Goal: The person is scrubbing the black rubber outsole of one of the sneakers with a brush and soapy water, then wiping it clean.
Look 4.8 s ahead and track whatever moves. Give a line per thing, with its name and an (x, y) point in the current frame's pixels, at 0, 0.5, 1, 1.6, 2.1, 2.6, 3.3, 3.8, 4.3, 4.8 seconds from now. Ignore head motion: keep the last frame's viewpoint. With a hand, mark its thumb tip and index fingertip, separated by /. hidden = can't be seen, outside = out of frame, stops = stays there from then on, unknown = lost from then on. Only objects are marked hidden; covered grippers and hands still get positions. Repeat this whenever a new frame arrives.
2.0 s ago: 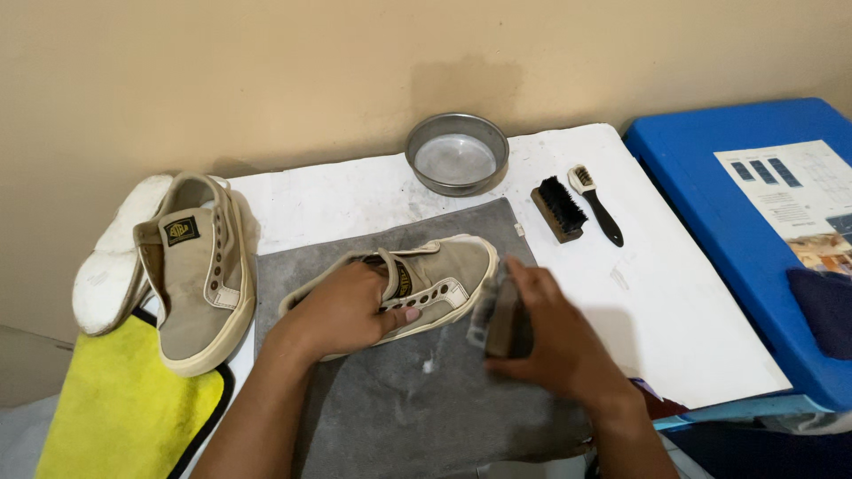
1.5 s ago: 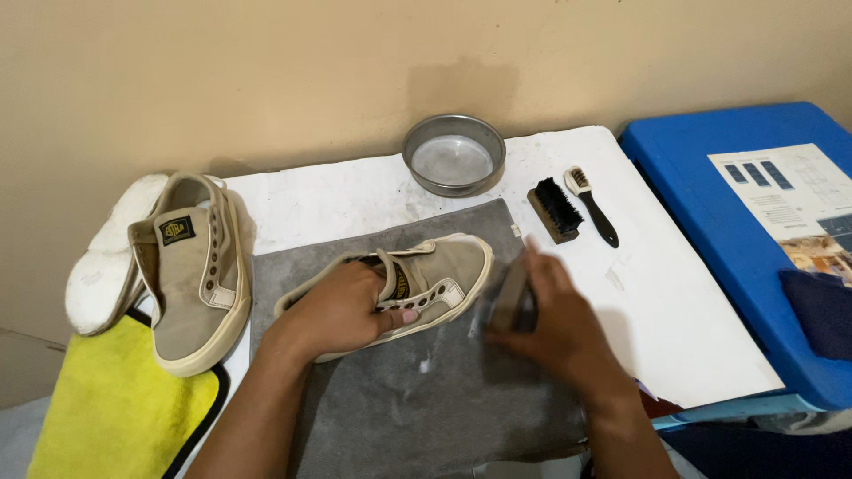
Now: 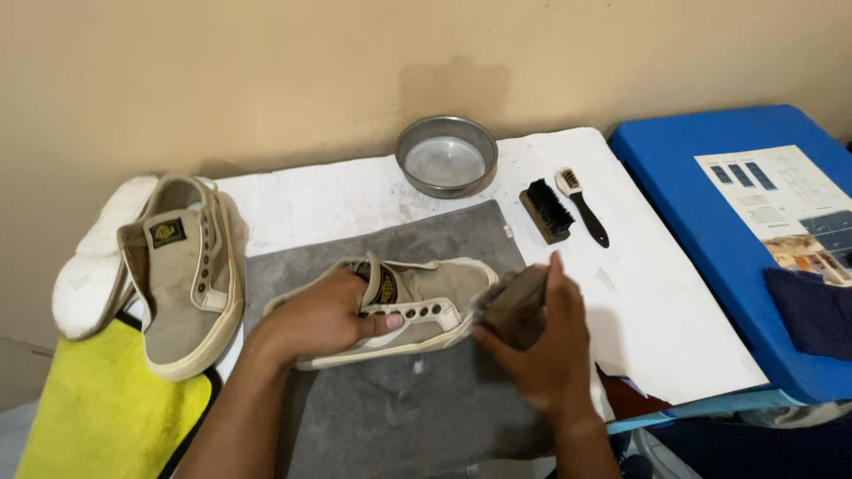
left hand: (402, 322)/(385, 320) (402, 321)/(378, 321) (407, 318)/(380, 318) (402, 320)/(366, 322) (402, 263)/(401, 244) (442, 291)/(429, 293) (373, 260)/(374, 293) (373, 269)/(390, 274) (372, 268)/(390, 269) (369, 259)/(371, 295)
right hand: (477, 330)/(558, 253) (442, 399)/(479, 293) (463, 334)/(478, 312) (496, 363)/(515, 252) (513, 330)/(581, 238) (511, 316)/(572, 224) (425, 308)/(447, 220) (435, 230)/(461, 169) (434, 289)/(434, 281) (409, 392)/(405, 307)

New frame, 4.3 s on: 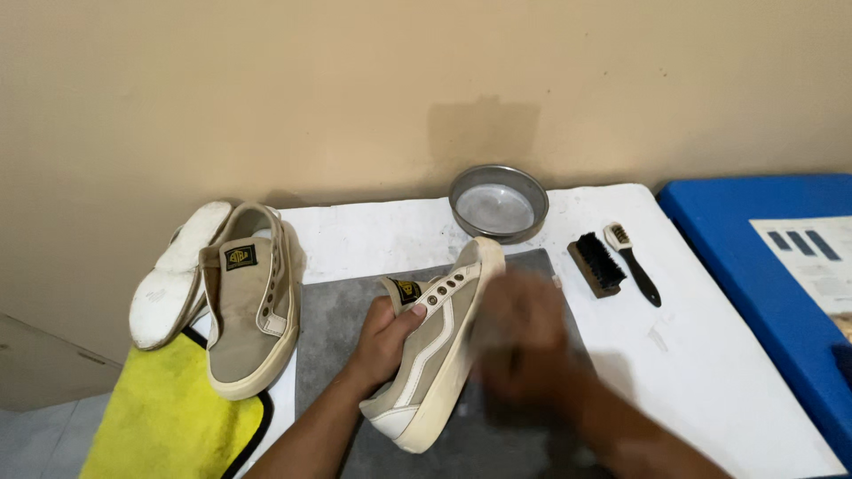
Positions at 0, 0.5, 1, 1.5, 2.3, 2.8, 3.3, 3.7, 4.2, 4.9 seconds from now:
left hand: (424, 307)/(440, 309) (426, 299)/(424, 334) (421, 304)/(434, 317) (422, 303)/(434, 316) (427, 300)/(426, 333) stops
right hand: (491, 336)/(490, 327) (454, 437)/(457, 349) (479, 373)/(480, 344) (467, 347)/(472, 330) (529, 266)/(545, 219) (497, 216)/(516, 152) (505, 214)/(532, 151) (513, 200)/(545, 144) (485, 304)/(503, 202) (485, 335)/(485, 229)

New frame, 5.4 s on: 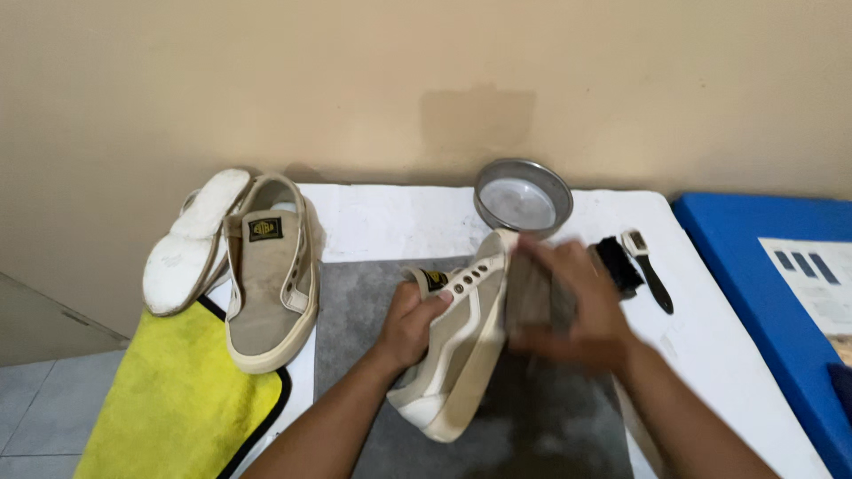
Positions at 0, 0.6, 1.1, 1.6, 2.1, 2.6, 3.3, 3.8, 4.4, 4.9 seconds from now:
left hand: (454, 289)/(448, 323) (448, 296)/(457, 310) (449, 298)/(451, 318) (440, 292)/(439, 313) (441, 294)/(425, 316) (442, 292)/(437, 317) (439, 292)/(441, 306) (441, 293)/(437, 317) (438, 295)/(437, 314) (435, 292)/(426, 309)
right hand: (512, 342)/(523, 237) (508, 417)/(512, 313) (488, 413)/(488, 350) (496, 322)/(526, 281) (463, 420)/(455, 387) (498, 307)/(514, 273) (496, 354)/(495, 361) (492, 328)/(509, 273) (500, 312)/(508, 292) (484, 416)/(468, 367)

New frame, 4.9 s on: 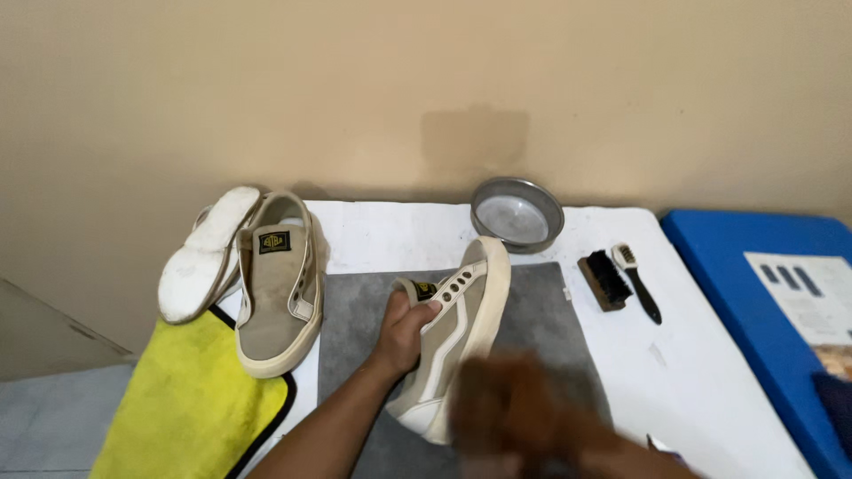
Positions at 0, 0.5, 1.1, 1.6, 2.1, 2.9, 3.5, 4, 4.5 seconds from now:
left hand: (435, 305)/(427, 322) (442, 307)/(434, 330) (447, 308)/(446, 323) (478, 343)/(486, 326) (483, 333)/(460, 370) (504, 370)/(472, 355) (497, 325)/(458, 345) stops
right hand: (483, 424)/(467, 377) (473, 381)/(485, 348) (610, 295)/(569, 249) (618, 279)/(569, 249) (607, 279)/(563, 249) (611, 301)/(566, 258) (518, 440)/(529, 346) (517, 390)/(509, 330) (534, 387)/(531, 324)

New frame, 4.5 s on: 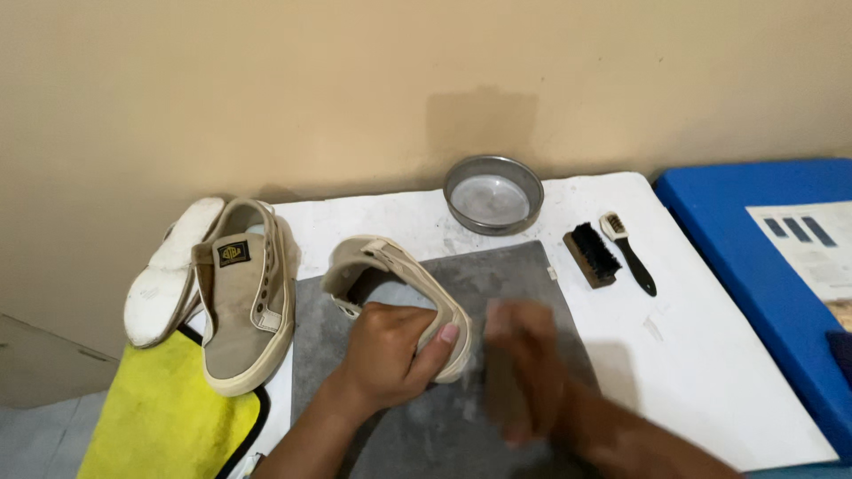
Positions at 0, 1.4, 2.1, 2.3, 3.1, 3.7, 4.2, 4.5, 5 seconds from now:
left hand: (452, 325)/(415, 350) (450, 329)/(414, 354) (450, 325)/(409, 351) (445, 324)/(407, 350) (518, 264)/(492, 283) (521, 282)/(499, 260) (478, 355)/(468, 302) (465, 303)/(449, 304) (499, 296)/(461, 310)
right hand: (503, 380)/(498, 312) (511, 405)/(483, 313) (513, 344)/(511, 266) (491, 367)/(490, 298) (581, 269)/(568, 228) (618, 260)/(594, 224) (613, 258)/(589, 224) (617, 257)/(592, 222) (625, 271)/(597, 227)

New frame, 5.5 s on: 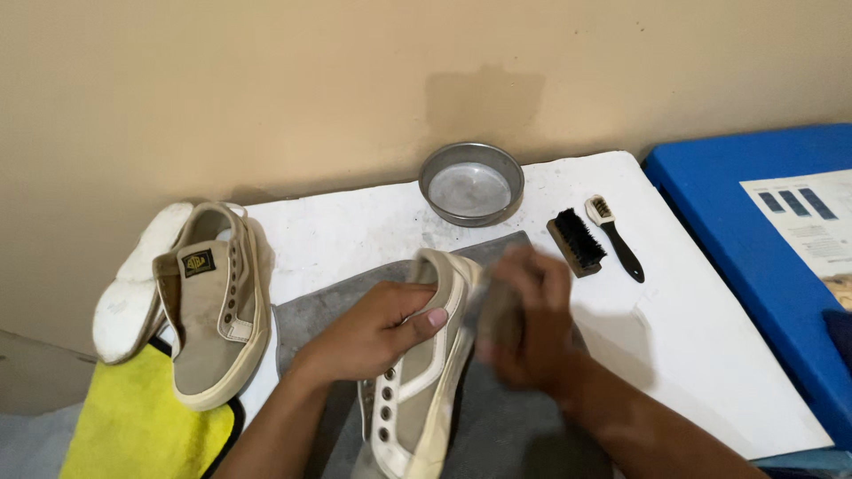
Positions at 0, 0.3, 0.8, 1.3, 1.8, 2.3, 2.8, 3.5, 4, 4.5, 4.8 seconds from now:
left hand: (446, 312)/(409, 326) (429, 310)/(390, 326) (424, 317)/(392, 337) (427, 325)/(405, 356) (437, 304)/(426, 327) (346, 313)/(340, 305) (367, 299)/(373, 295) (411, 293)/(412, 252) (404, 293)/(421, 271) (402, 296)/(415, 281) (403, 303)/(407, 288)
right hand: (488, 356)/(497, 271) (500, 323)/(498, 278) (512, 310)/(500, 252) (554, 300)/(507, 234) (558, 246)/(513, 220) (568, 246)/(519, 224) (567, 245)/(520, 225) (560, 240)/(508, 223) (619, 209)/(552, 204) (681, 304)/(651, 309) (677, 293)/(679, 324)

